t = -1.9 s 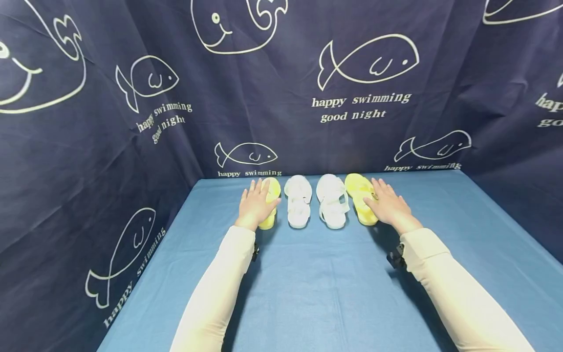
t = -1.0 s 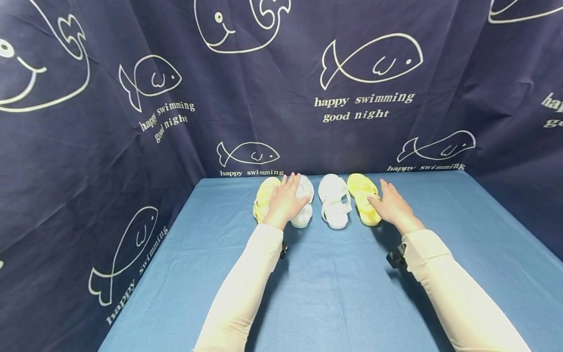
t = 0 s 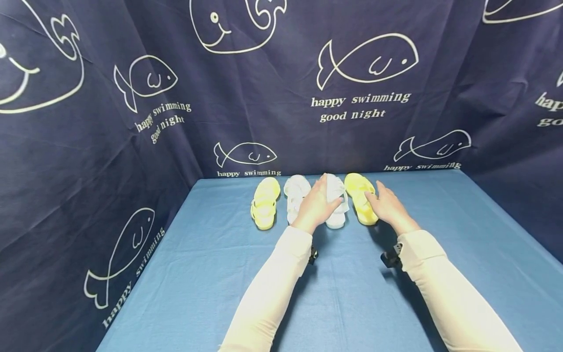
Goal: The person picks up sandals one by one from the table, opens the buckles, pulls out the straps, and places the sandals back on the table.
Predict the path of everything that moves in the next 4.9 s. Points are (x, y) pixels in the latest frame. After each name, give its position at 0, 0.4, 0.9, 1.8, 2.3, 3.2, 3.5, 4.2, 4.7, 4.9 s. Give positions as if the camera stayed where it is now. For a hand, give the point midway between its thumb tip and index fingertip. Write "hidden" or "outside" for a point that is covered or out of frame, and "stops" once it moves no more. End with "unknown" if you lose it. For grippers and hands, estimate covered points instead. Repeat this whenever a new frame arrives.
left hand: (339, 186) (348, 188) (362, 192) (374, 194) (372, 194) (370, 197) stops
right hand: (379, 185) (386, 186) (386, 189) (386, 191) (385, 195) (381, 196) (382, 196) (382, 198) stops

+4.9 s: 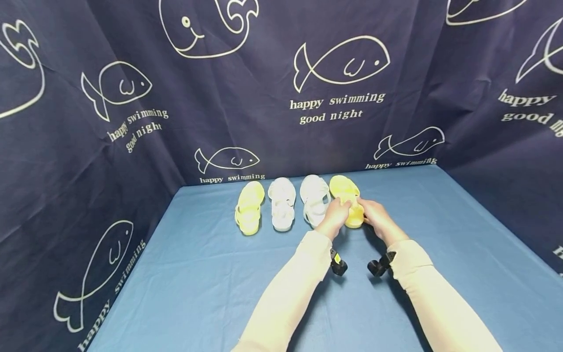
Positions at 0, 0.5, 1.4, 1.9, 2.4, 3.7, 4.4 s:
yellow sandal: (347, 200) (350, 203) (352, 208) (354, 211) (355, 216) (360, 227) (362, 231)
left hand: (350, 199) (353, 202) (357, 209) (360, 213) (363, 219) (369, 232) (372, 239)
right hand: (364, 200) (368, 202) (368, 209) (371, 213) (374, 220) (381, 232) (383, 238)

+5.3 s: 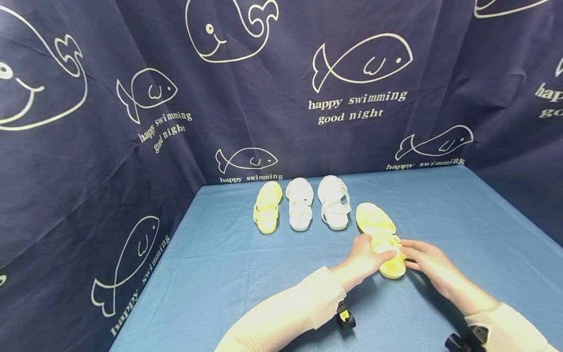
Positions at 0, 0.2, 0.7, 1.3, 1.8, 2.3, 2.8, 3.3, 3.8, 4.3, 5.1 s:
left hand: (390, 246) (389, 246) (388, 233) (408, 229) (406, 241) (399, 244) stops

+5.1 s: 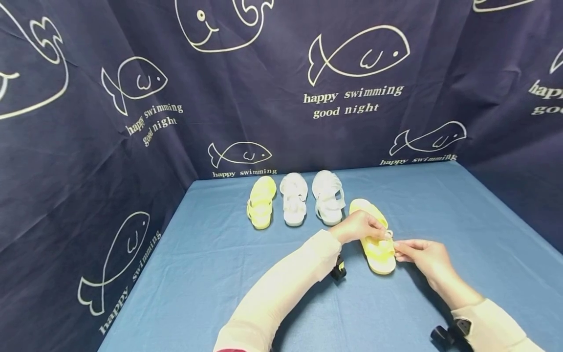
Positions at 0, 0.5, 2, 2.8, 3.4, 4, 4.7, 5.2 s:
right hand: (399, 244) (400, 240) (397, 228) (399, 229) (400, 242) (399, 239) (393, 235) (393, 235)

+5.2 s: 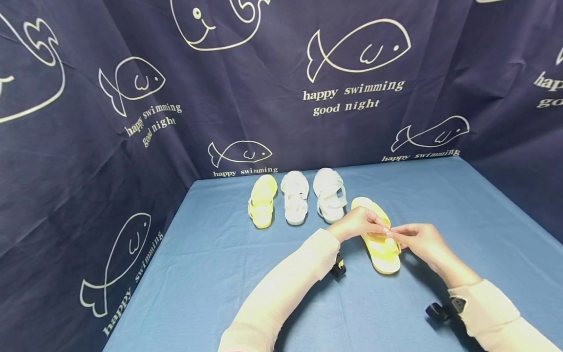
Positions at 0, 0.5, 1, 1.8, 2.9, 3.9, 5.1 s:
left hand: (393, 232) (392, 231) (388, 228) (379, 224) (375, 213) (386, 207) (389, 213)

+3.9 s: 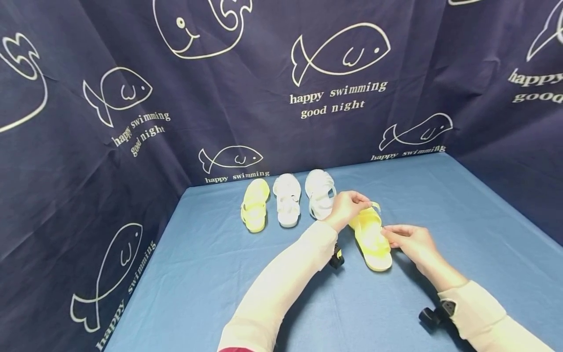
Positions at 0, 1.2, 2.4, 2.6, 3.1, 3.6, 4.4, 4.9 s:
left hand: (376, 205) (379, 211) (380, 208) (380, 205) (374, 204) (366, 207) (359, 225) (365, 237)
right hand: (388, 231) (386, 230) (386, 233) (388, 232) (392, 233) (390, 233) (393, 238) (392, 242)

